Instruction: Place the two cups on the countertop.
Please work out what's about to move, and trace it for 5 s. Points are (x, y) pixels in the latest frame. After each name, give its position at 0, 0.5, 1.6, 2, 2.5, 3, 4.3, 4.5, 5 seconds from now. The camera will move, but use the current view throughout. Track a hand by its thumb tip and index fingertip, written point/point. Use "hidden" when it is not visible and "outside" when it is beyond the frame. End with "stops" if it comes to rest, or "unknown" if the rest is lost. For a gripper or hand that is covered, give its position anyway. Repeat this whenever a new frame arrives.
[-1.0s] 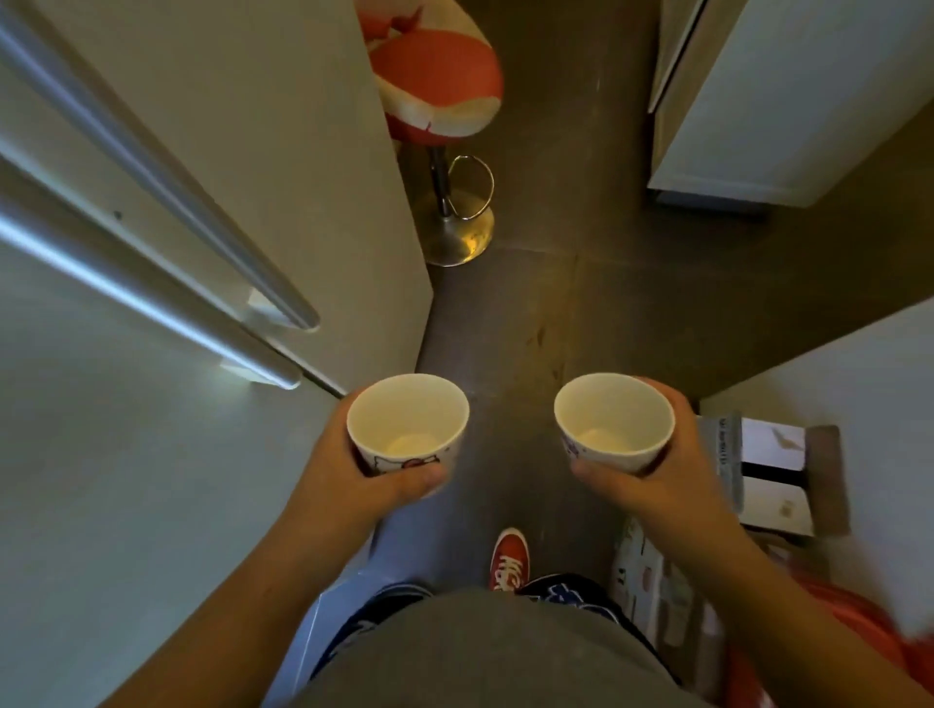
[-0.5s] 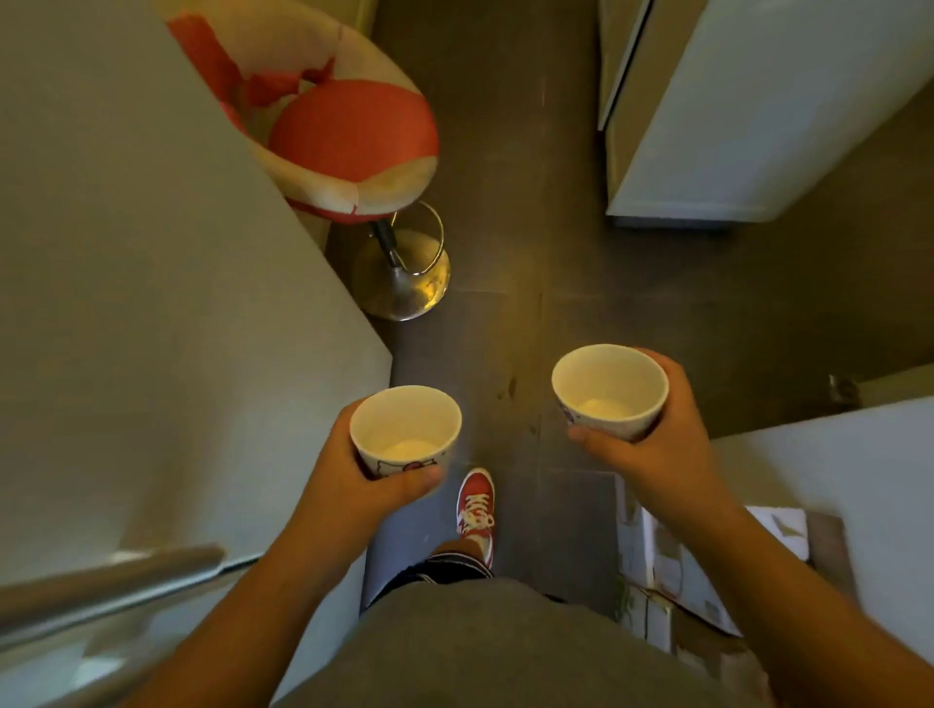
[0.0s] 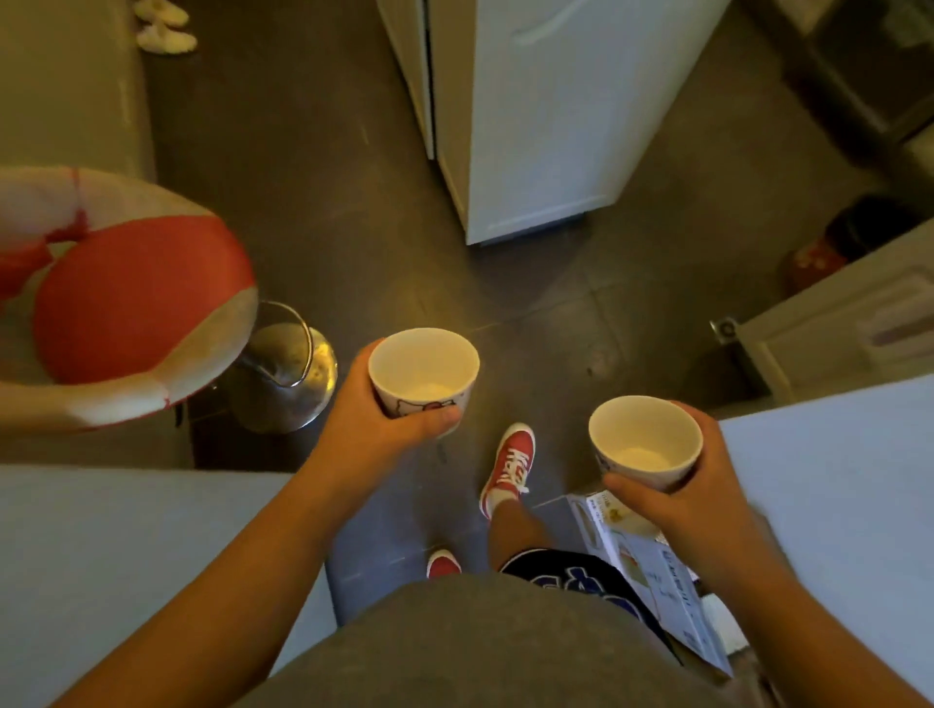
white cup with dark cartoon print: (423, 377) (531, 158) outside outside outside outside outside outside outside
white ceramic cup: (644, 442) (700, 217) outside outside outside outside outside outside outside
left hand: (453, 406)/(409, 338) (556, 181)/(526, 135) outside outside outside outside outside outside outside
right hand: (595, 475)/(656, 405) (662, 248)/(714, 190) (891, 99)/outside outside outside outside outside outside outside

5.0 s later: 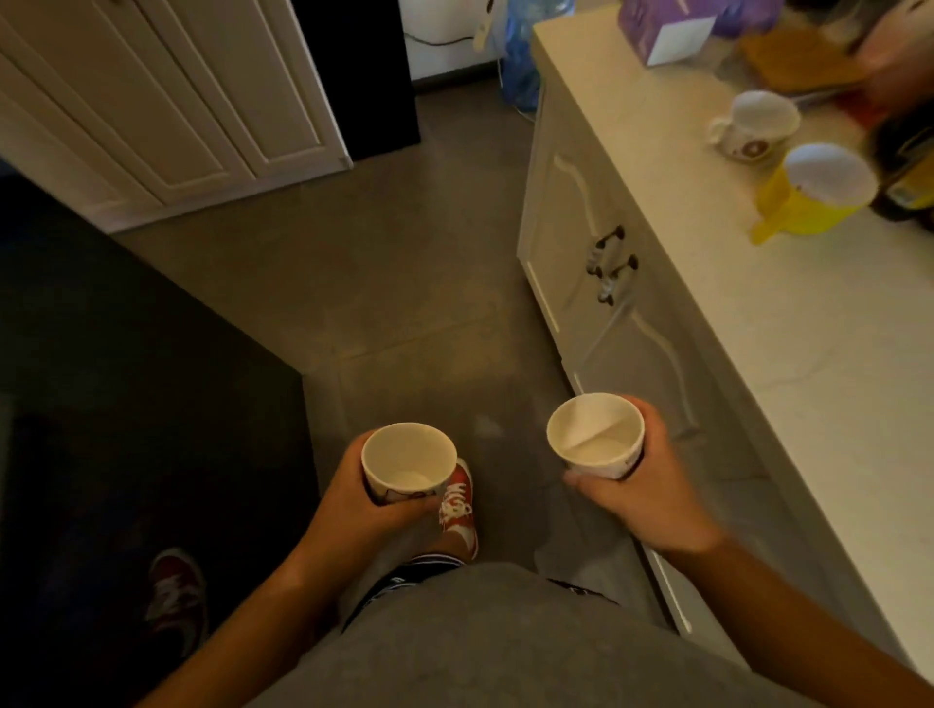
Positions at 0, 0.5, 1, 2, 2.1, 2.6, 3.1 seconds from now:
white cup with dark cartoon print: (409, 464) (543, 246) (672, 159) (703, 121) (704, 123) (694, 136) (683, 152)
white ceramic cup: (595, 436) (696, 326) (779, 221) (759, 172) (758, 176) (733, 183) (730, 187)
left hand: (439, 506)/(401, 434) (551, 278)/(550, 217) (684, 177)/(679, 143) (698, 139)/(736, 95) (694, 143)/(737, 95) (683, 156)/(727, 107) (648, 159)/(673, 129)
right hand: (564, 483)/(601, 401) (642, 345)/(709, 306) (730, 232)/(804, 199) (710, 170)/(799, 168) (710, 172)/(798, 176) (681, 187)/(774, 174) (687, 180)/(773, 188)

